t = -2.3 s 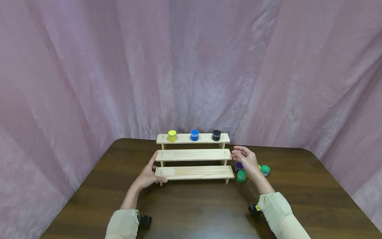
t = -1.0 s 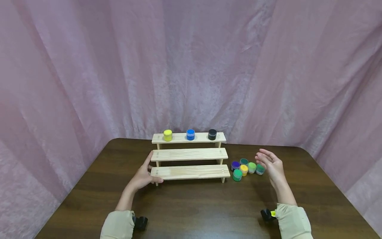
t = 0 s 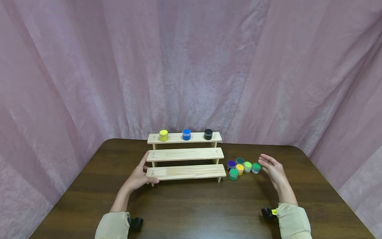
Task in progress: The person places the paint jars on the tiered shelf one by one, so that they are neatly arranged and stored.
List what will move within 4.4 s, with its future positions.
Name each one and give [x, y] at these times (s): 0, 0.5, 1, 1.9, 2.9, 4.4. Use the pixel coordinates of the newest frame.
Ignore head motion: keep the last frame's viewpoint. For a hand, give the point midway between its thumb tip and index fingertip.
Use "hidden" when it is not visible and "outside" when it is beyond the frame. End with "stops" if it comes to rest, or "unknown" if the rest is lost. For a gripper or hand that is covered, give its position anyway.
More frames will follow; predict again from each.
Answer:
right hand: [256, 156] [255, 161] [254, 163] [254, 165] [255, 165] [259, 160]

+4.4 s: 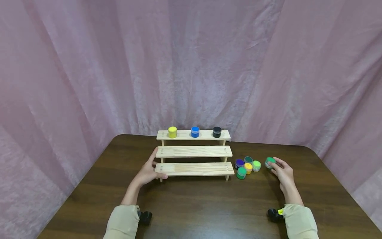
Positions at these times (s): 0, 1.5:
green paint jar with gray label: [270, 163] [248, 147]
right hand: [268, 159] [247, 143]

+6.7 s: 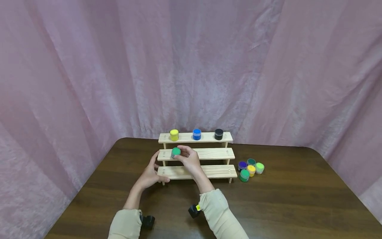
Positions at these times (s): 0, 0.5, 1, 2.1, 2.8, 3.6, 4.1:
right hand: [174, 150] [175, 149] [178, 149] [189, 151] [198, 151] [211, 148] [221, 146]

